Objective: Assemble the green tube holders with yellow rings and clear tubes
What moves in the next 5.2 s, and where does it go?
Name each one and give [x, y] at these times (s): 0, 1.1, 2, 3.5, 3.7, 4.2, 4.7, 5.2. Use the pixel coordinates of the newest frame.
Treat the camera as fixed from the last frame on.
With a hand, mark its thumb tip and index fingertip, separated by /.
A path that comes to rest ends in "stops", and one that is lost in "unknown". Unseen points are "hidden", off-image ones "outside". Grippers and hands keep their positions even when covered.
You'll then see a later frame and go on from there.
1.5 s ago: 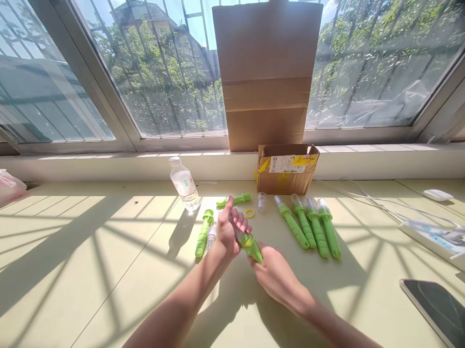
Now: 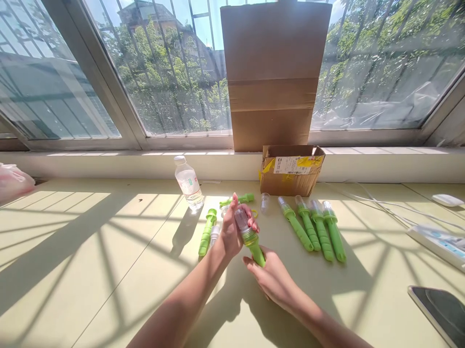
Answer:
green tube holder with clear cap: [251, 239] hidden [280, 218] [288, 223] stops
yellow plastic ring: [254, 214] [254, 214] [254, 214] [254, 214] [254, 214] [253, 216] [254, 220] [255, 223]
left hand: [238, 192]/[247, 214] [268, 234]/[263, 248] [267, 239]/[265, 248] [260, 235]/[262, 230] [261, 234]/[263, 223] [261, 232]/[261, 229] [254, 229]/[251, 218] [249, 228]/[253, 219]

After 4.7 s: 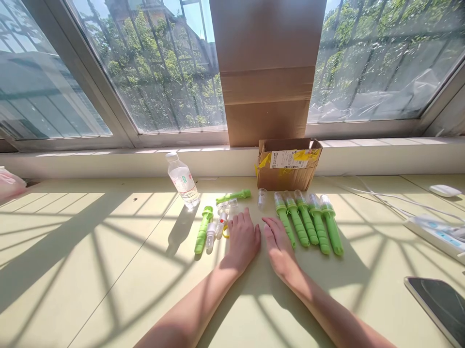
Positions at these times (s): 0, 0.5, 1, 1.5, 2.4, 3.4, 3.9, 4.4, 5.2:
yellow plastic ring: [251, 216] [252, 220] [259, 221] [262, 223] [264, 223] stops
left hand: [252, 225]/[249, 214] [247, 224]/[251, 215] [255, 226]/[257, 224] [258, 229]/[264, 221] [264, 227]/[268, 219] [270, 232]/[271, 217] [269, 230]/[270, 222] [268, 227]/[270, 223] [265, 226]/[268, 224]
right hand: [268, 225]/[260, 220] [267, 225]/[260, 219] [267, 225]/[259, 220] [270, 224]/[261, 218] [269, 222]/[262, 218] [270, 223]/[275, 213] stops

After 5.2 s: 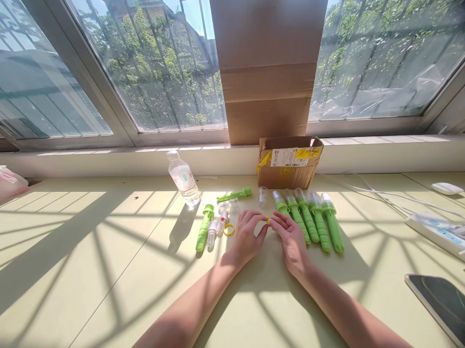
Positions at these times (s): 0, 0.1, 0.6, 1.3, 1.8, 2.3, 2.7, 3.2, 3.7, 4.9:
yellow plastic ring: [268, 220] [268, 220] [268, 221] [268, 223] [271, 222] [265, 223] [264, 225] [268, 228] [271, 225] [278, 220]
green tube holder without cap: [235, 195] [235, 195] [235, 195] [235, 195] [235, 195] [235, 195] [235, 195] [233, 194] [224, 180] [258, 233]
left hand: [266, 224]/[269, 222] [266, 224]/[269, 222] [265, 224]/[267, 223] [264, 228]/[269, 224] [256, 219]/[259, 216] [243, 200]/[244, 196] [245, 193]/[243, 190] [242, 195]/[243, 192] [230, 174]/[230, 175] [261, 238]/[264, 230]
right hand: [271, 220]/[274, 213] [271, 220]/[274, 213] [270, 221]/[274, 214] [269, 221]/[271, 215] [265, 222]/[268, 216] [266, 221]/[267, 217] [263, 222]/[264, 222] [266, 222]/[265, 224] [270, 219]/[267, 230] [277, 219]/[273, 218]

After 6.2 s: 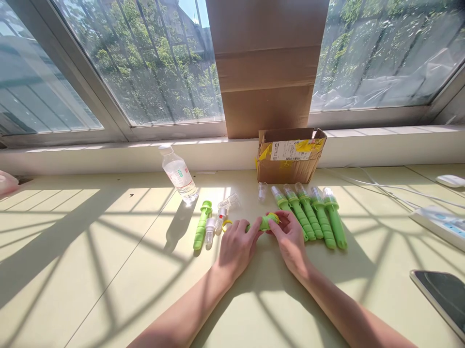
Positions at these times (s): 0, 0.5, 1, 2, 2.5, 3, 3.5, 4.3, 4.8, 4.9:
right hand: [269, 218]/[273, 216] [276, 215]/[271, 211] [275, 216]/[271, 210] [267, 220]/[268, 211] [265, 222]/[267, 211] [264, 220]/[269, 214] [265, 222]/[270, 220] [275, 219]/[265, 215] [272, 216]/[265, 221] [272, 217]/[264, 222]

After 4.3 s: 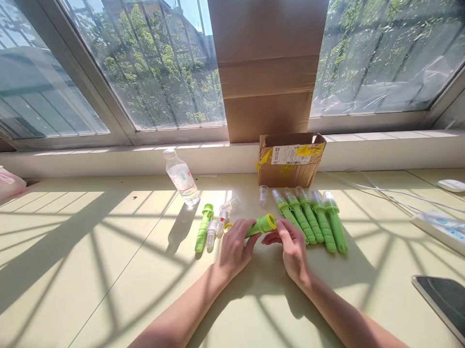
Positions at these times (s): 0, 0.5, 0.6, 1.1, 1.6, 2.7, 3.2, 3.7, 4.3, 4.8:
left hand: [256, 233]/[257, 226] [255, 230]/[259, 221] [256, 230]/[258, 222] [258, 232]/[256, 224] [260, 235]/[256, 229] [262, 233]/[254, 230] [263, 236]/[255, 236] [265, 239]/[258, 237] [266, 239]/[262, 233] [266, 238]/[261, 234]
right hand: [276, 223]/[267, 219] [273, 220]/[266, 225] [274, 220]/[266, 226] [272, 222]/[266, 229] [268, 226]/[265, 231] [270, 221]/[265, 218] [272, 220]/[263, 215] [273, 217]/[265, 224] [273, 218]/[266, 229] [274, 218]/[268, 217]

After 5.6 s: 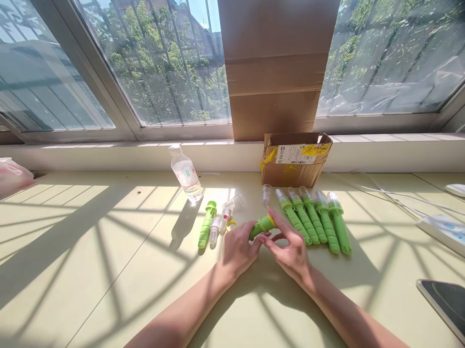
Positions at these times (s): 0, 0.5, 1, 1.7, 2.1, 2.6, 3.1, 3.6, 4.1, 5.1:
left hand: [260, 233]/[260, 230] [257, 233]/[258, 231] [259, 232]/[260, 232] [257, 232]/[259, 230] [259, 232]/[259, 231] [260, 233]/[259, 235] [269, 230]/[250, 242] [268, 225]/[263, 238] [274, 237]/[259, 235] [275, 240]/[258, 237]
right hand: [263, 234]/[264, 213] [263, 233]/[263, 215] [264, 234]/[268, 212] [263, 234]/[268, 214] [263, 233]/[273, 226] [265, 233]/[275, 233] [266, 233]/[277, 235] [265, 234]/[277, 228] [268, 229]/[279, 224] unknown

